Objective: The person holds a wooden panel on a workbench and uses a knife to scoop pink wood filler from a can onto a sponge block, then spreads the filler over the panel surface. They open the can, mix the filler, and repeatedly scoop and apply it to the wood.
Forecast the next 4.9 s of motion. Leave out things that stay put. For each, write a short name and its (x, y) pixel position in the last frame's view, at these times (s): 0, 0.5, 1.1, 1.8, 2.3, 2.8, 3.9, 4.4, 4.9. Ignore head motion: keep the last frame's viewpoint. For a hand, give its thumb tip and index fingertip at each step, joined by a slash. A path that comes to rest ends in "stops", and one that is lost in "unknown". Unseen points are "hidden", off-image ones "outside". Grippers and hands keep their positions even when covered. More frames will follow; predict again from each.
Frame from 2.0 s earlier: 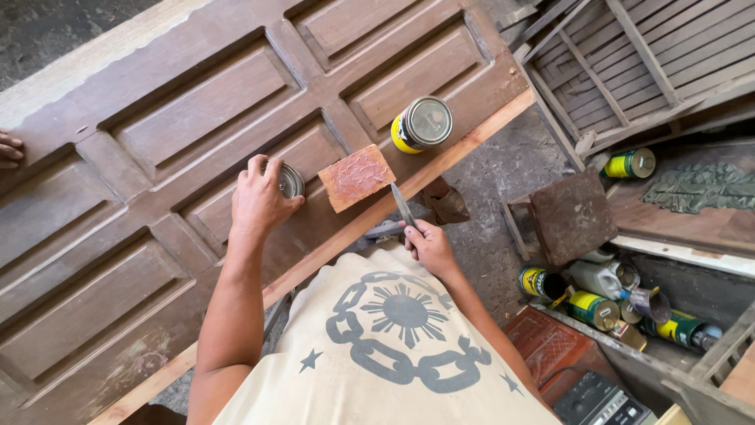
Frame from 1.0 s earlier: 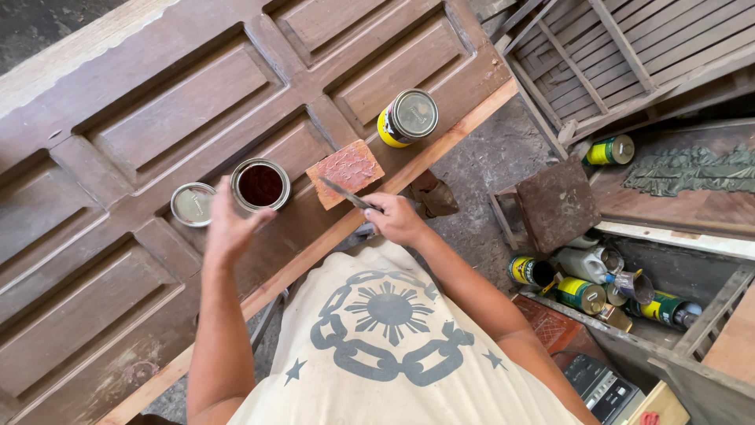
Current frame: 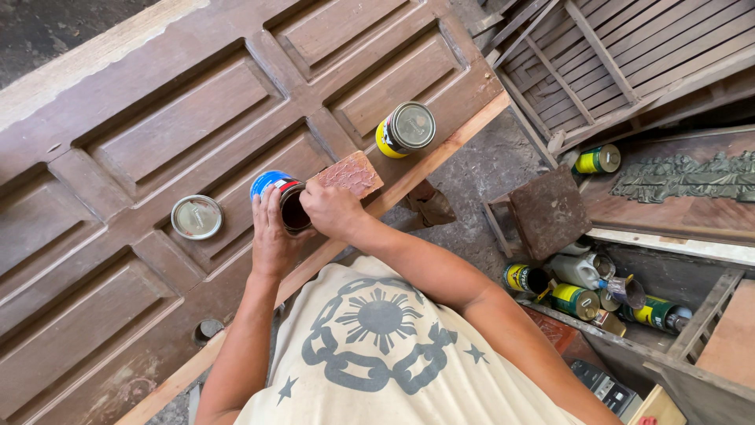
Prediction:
left hand: (313, 232)/(277, 189) (311, 225)/(282, 189) (312, 227)/(283, 191) (313, 224)/(277, 187) (312, 227)/(279, 191) (310, 223)/(282, 190) (298, 228)/(241, 182) stops
right hand: (312, 216)/(313, 205) (310, 214)/(310, 211) (314, 212)/(314, 208) (312, 211)/(313, 206) (315, 216)/(315, 212) (312, 212)/(311, 202) (321, 215)/(324, 201) (327, 209)/(321, 203) (328, 211)/(321, 208)

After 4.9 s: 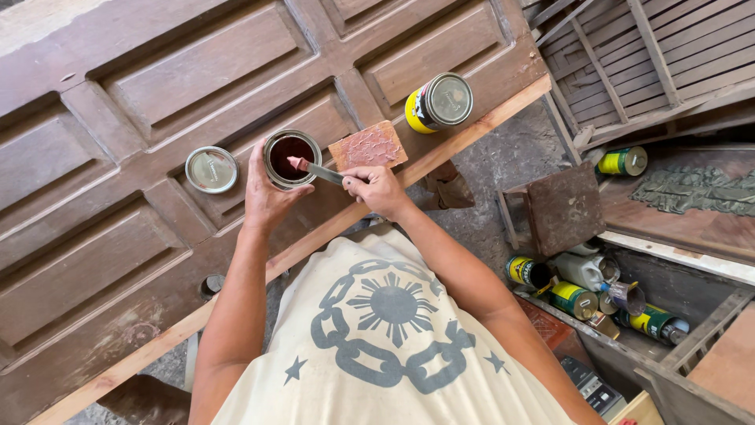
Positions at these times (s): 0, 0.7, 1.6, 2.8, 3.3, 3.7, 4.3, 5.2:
blue-labelled filler can: (291, 158) (293, 159) (286, 168) (286, 175) (290, 175) (298, 177) (323, 177) (320, 180)
metal knife: (324, 174) (332, 172) (381, 185) (384, 183) (390, 182) (405, 173) hidden hidden
left hand: (314, 189)/(262, 138) (314, 193)/(263, 141) (305, 194)/(260, 149) (303, 195)/(263, 156) (306, 194)/(266, 157) (312, 202)/(271, 158) (332, 210)/(307, 159) (327, 216)/(303, 163)
right hand: (346, 181)/(338, 176) (351, 187)/(342, 170) (397, 197)/(392, 184) (399, 202)/(389, 185) (407, 204)/(399, 182) (423, 196)/(415, 181) (352, 185)/(339, 173) (337, 193)/(335, 189)

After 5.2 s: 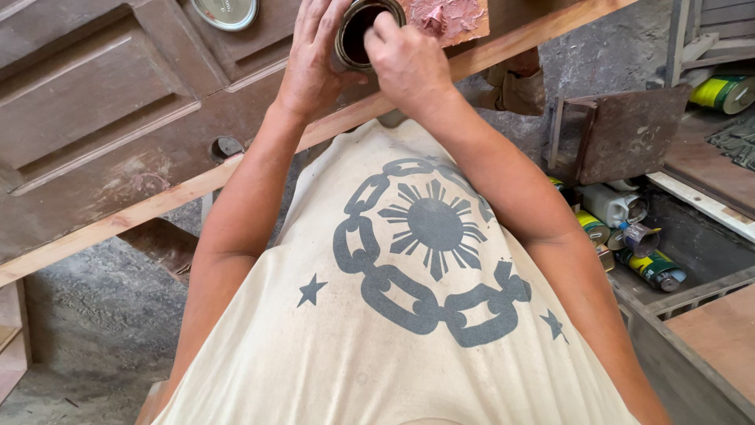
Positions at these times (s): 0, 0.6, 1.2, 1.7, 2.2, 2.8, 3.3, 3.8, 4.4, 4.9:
blue-labelled filler can: (363, 29) (364, 34) (366, 36) (368, 34) (358, 21) (343, 2) outside outside outside outside
metal knife: hidden hidden hidden hidden (374, 44) (388, 28) (385, 23) outside outside (376, 1)
left hand: (363, 83)/outside (365, 84)/(354, 1) (366, 82)/outside (365, 83)/(350, 0) (361, 72)/outside (352, 56)/outside (362, 51)/outside (365, 31)/outside (363, 26)/outside (367, 36)/outside
right hand: (383, 54)/(381, 47) (391, 57)/(388, 47) (395, 52)/(391, 35) (387, 56)/(387, 56) (398, 53)/(395, 39) (398, 60)/(408, 41) (410, 46)/(409, 28) (422, 32)/(405, 17) (428, 29)/(419, 9) (421, 48)/(410, 26)

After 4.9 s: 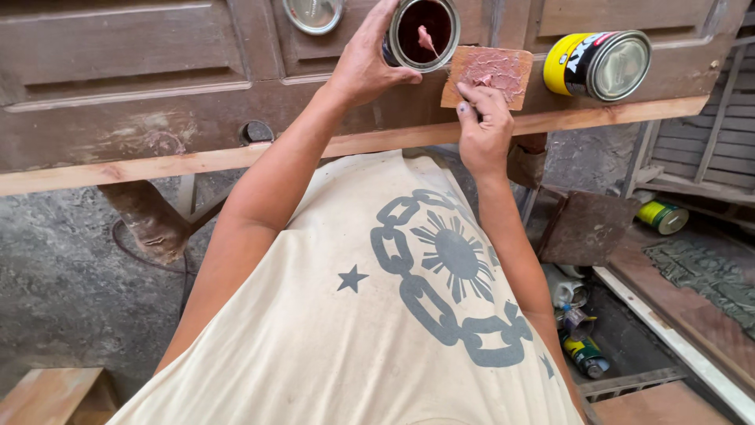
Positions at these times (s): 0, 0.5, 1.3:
metal knife: (439, 57) (438, 75) (422, 73)
right hand: (463, 105)/(460, 85) (458, 107)/(454, 87) (437, 101)/(428, 98)

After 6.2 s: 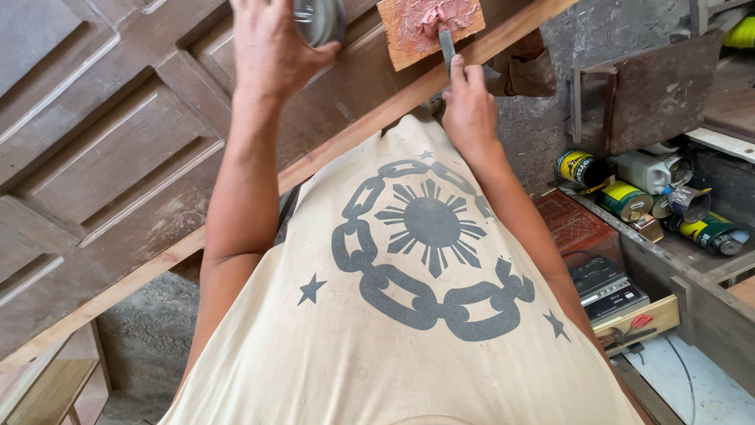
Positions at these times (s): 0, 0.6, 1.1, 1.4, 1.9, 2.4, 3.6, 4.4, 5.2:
blue-labelled filler can: (327, 24) (258, 36) stops
round metal can lid: (307, 17) (248, 38) stops
metal knife: (448, 50) (451, 55) (480, 63) (514, 64) (541, 48) (498, 57) (491, 87) (538, 54) (568, 48)
orange block smeared with pink filler: (431, 21) (431, 21) (418, 25) (448, 24) (434, 34) (437, 1) (454, 5) (473, 27) (479, 28)
left hand: (328, 48)/outside (376, 54)/(359, 1) (402, 47)/(394, 25) (432, 35)/(411, 5) (406, 72)/(392, 22) (411, 36)/outside (419, 58)/(420, 10) (429, 74)/(440, 40) (439, 81)/(449, 40)
right hand: (452, 94)/(458, 55) (459, 98)/(455, 59) (498, 97)/(493, 62) (531, 97)/(526, 71) (557, 78)/(546, 62) (517, 94)/(500, 81) (504, 110)/(505, 87) (526, 93)/(552, 60) (555, 88)/(578, 56)

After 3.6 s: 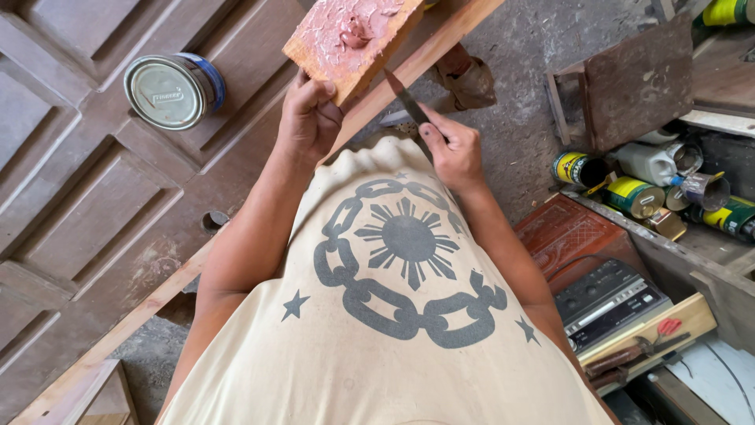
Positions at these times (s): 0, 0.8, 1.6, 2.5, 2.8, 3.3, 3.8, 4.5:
metal knife: (409, 104) (439, 67) (467, 57) (404, 101) (425, 112) (406, 117) (442, 120) (425, 118)
orange block smeared with pink filler: (354, 38) (381, 53) (382, 54) (373, 48) (358, 48) (383, 57) (359, 49) (373, 56)
left hand: (329, 89)/(327, 47) (345, 102)/(355, 70) (352, 107)/(359, 68) (348, 96)/(356, 63) (340, 94)/(345, 58) (359, 102)/(365, 66) (347, 87)/(347, 50) (355, 96)/(360, 64)
right hand: (425, 123)/(424, 102) (440, 105)/(452, 70) (467, 95)/(478, 63) (423, 134)/(412, 110) (444, 139)/(437, 117) (424, 135)/(423, 116) (450, 143)/(449, 121) (442, 145)/(439, 124)

